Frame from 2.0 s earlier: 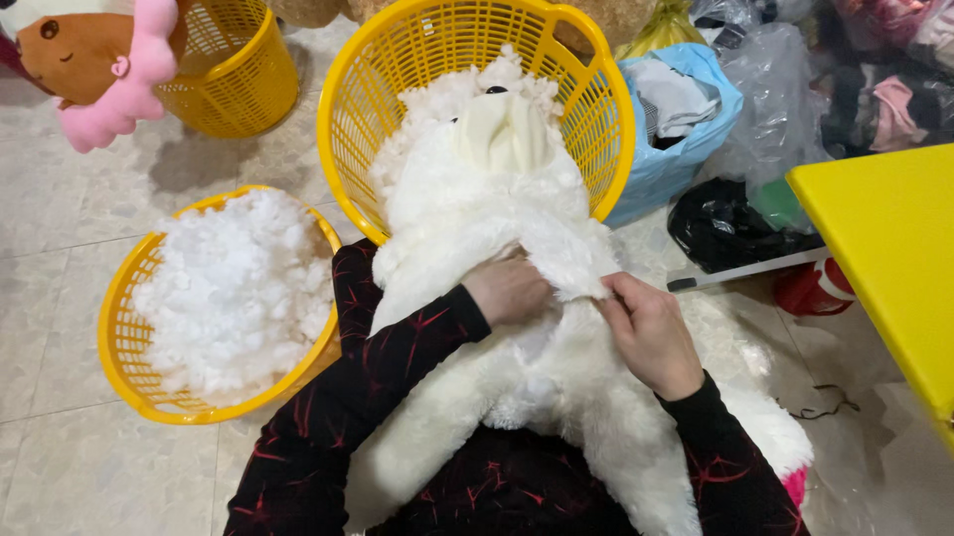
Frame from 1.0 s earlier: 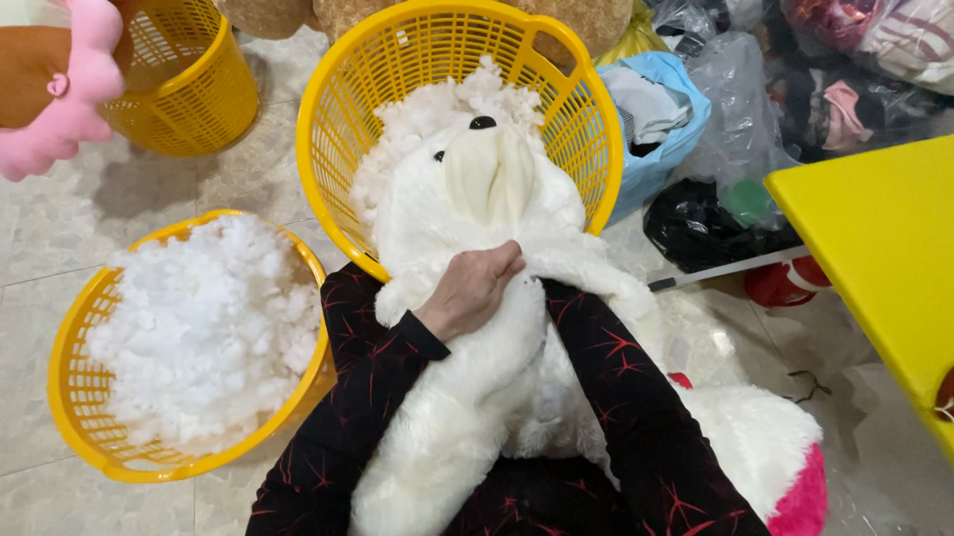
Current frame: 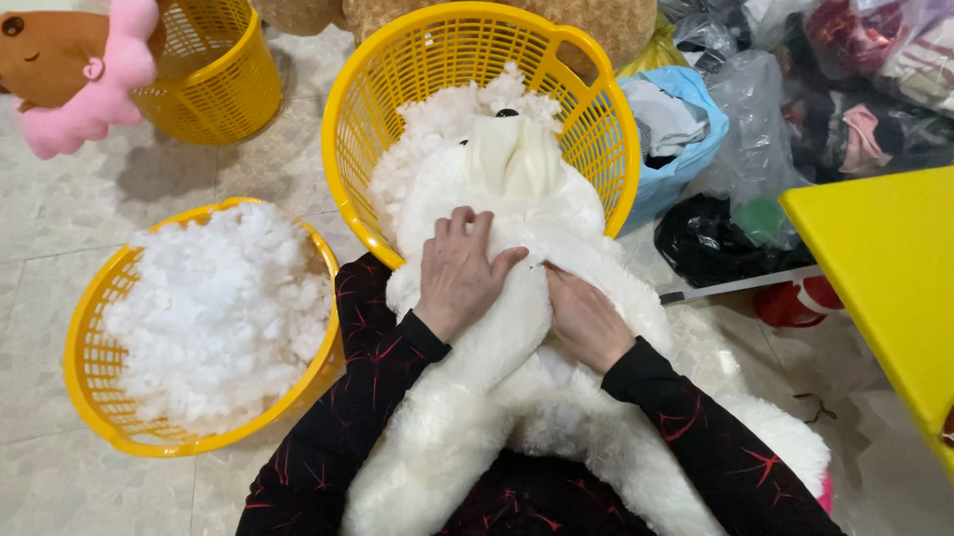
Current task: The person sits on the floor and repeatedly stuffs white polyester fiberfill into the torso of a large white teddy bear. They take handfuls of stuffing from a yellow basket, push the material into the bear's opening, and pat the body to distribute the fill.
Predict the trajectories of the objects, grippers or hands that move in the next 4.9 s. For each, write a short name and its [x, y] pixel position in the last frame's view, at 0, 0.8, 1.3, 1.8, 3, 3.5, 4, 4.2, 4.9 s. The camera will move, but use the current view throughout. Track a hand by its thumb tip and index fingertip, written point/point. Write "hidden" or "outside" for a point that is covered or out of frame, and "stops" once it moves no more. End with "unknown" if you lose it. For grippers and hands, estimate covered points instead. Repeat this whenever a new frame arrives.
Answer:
large white teddy bear: [514, 283] [519, 292] [517, 299] [523, 263] [514, 309] [513, 321] [508, 334] [508, 342] [501, 340]
left hand: [516, 253]/[491, 225] [457, 252]/[469, 246] [489, 293]/[489, 280] [526, 319]/[520, 304] [408, 162]/[394, 185] [403, 163]/[404, 200] [430, 171]/[441, 156] [430, 192]/[439, 152] [420, 230]/[420, 202]
right hand: [544, 310]/[545, 278] [471, 225]/[466, 216] [558, 337]/[535, 326] [563, 319]/[568, 297] [579, 154]/[571, 175] [555, 180]/[540, 196] [585, 187]/[591, 142] [601, 188]/[590, 188] [576, 239]/[568, 206]

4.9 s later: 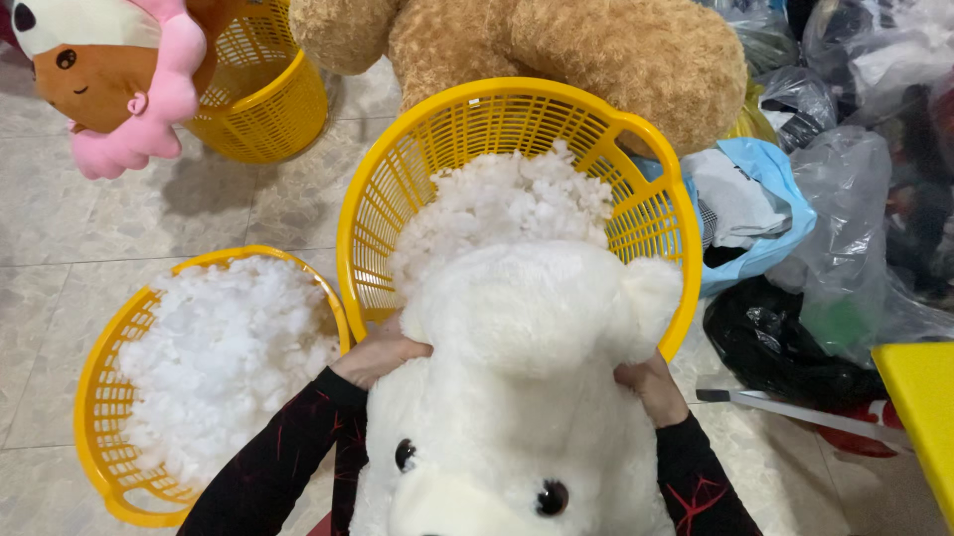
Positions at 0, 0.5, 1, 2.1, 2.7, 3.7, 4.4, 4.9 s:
large white teddy bear: [519, 424] [521, 428] [518, 430] [520, 405] stops
handful of white fiberfill: hidden hidden hidden hidden [488, 213] [586, 450] outside outside
left hand: [432, 353]/[438, 308] [435, 313]/[405, 253] [464, 350]/[491, 306] [483, 284]/[487, 274] [462, 232]/[474, 213] [565, 469]/[589, 440] outside/[524, 489] outside
right hand: [615, 375]/[610, 327] [656, 346]/[627, 337] [598, 357]/[605, 331] [604, 270]/[614, 228] [492, 243]/[507, 175] [565, 497]/[582, 395] outside outside

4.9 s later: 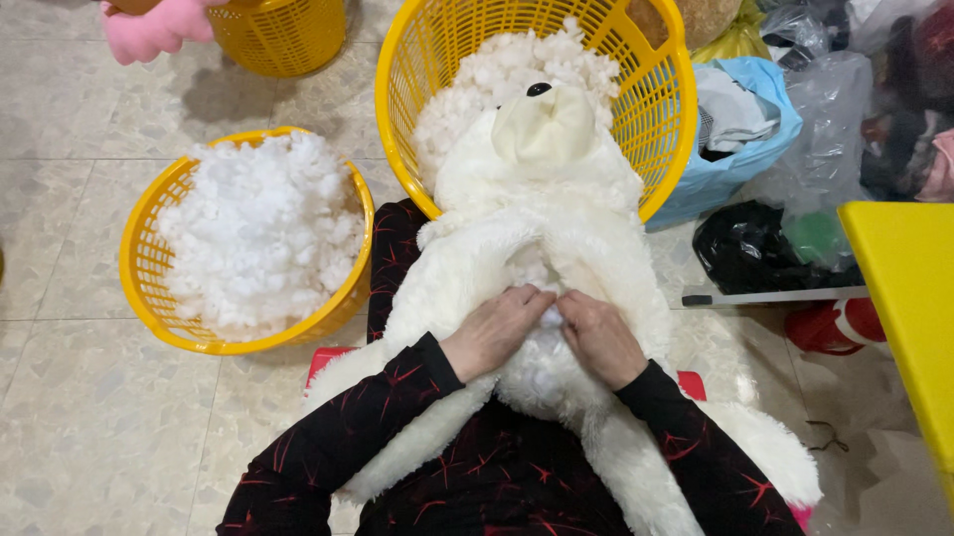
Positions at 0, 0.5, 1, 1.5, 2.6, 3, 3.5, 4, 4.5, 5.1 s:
handful of white fiberfill: [546, 305] [550, 302] [548, 304] [555, 286] [540, 296] [537, 301] [551, 297] [530, 292] stops
left hand: [532, 321]/[547, 296] [526, 318]/[529, 269] [508, 305]/[516, 304] [557, 331]/[577, 278] [516, 294]/[513, 277] [527, 301]/[534, 284] [542, 324]/[542, 271] [495, 310]/[493, 310] [520, 307]/[502, 292] [492, 286]/[494, 287]
right hand: [562, 323]/[558, 306] [573, 305]/[582, 273] [582, 309]/[570, 292] [567, 305]/[565, 278] [556, 316]/[574, 276] [548, 311]/[545, 295] [574, 312]/[564, 300] [588, 300]/[580, 291] [537, 277]/[530, 272] [576, 275]/[571, 272]

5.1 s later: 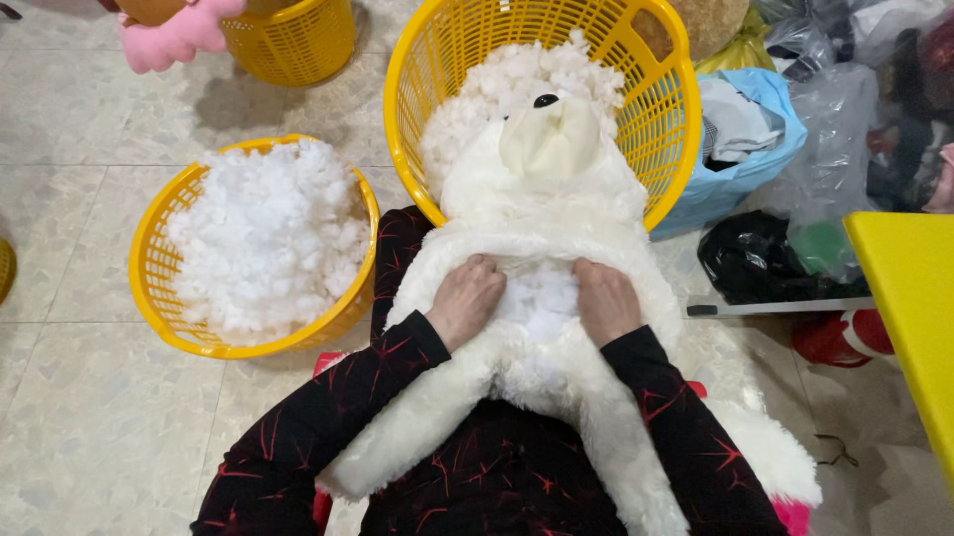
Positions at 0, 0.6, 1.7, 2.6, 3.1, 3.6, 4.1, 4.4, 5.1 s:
large white teddy bear: [540, 250] [535, 251] [527, 240] [522, 244] [524, 229] [528, 240] [537, 247] stops
handful of white fiberfill: hidden hidden hidden hidden [556, 74] [566, 57] [546, 6] [509, 39] [505, 9]
left hand: [491, 294]/[493, 294] [517, 307]/[521, 290] [515, 109]/[517, 115] [510, 186]/[519, 164] [515, 165]/[520, 148] [518, 148]/[522, 132] [536, 66]/outside [503, 43]/[501, 10] [482, 3]/outside
right hand: [575, 283]/[570, 279] [543, 314]/[539, 294] [581, 119]/[579, 129] [580, 156]/[572, 156] [530, 114]/[551, 56] [576, 71]/[578, 52] [573, 35]/[559, 12] [526, 53]/[541, 1] [550, 57]/[556, 5]

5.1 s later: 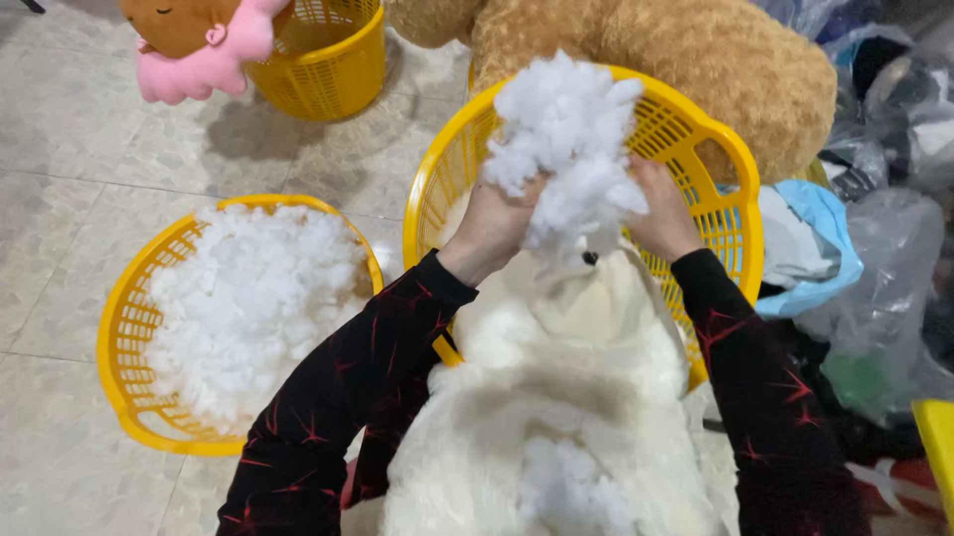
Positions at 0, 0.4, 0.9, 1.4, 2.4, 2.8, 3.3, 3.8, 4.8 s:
handful of white fiberfill: [569, 156] [640, 526] outside [610, 533] [595, 507] [586, 511] [583, 507] [601, 530] [591, 513]
left hand: [548, 174]/[550, 150] outside/[634, 518] outside/[602, 532] outside/[612, 514] outside/[588, 488] [570, 530]/[580, 494] [527, 482]/[526, 468] outside/[558, 473] [533, 504]/[535, 507]
right hand: [611, 206]/[626, 153] [743, 494]/[727, 430] outside outside/[639, 524] outside/[634, 483] outside/[598, 511] [642, 526]/[642, 497] outside/[672, 508] [642, 535]/[642, 519]

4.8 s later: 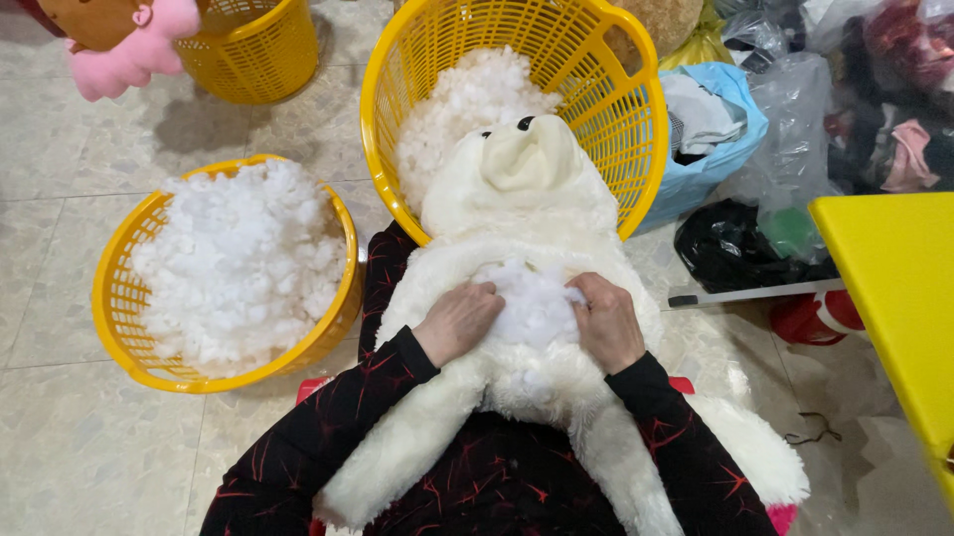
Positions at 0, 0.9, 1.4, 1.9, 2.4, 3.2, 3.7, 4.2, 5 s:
handful of white fiberfill: [534, 302] [543, 298] [538, 300] [537, 292] [545, 285] [537, 280] [539, 303] [540, 293] [542, 311]
left hand: [488, 308]/[490, 311] [535, 294]/[546, 267] [502, 295]/[510, 297] [490, 334]/[487, 270] [532, 347]/[545, 280] [466, 311]/[505, 225] [518, 297]/[528, 289] [505, 345]/[525, 281] [533, 343]/[537, 304]
right hand: [569, 298]/[566, 284] [541, 318]/[568, 260] [572, 309]/[556, 294] [594, 309]/[598, 258] [550, 332]/[556, 309] [588, 287]/[592, 245] [553, 314]/[545, 291] [575, 318]/[578, 261] [598, 282]/[603, 280]

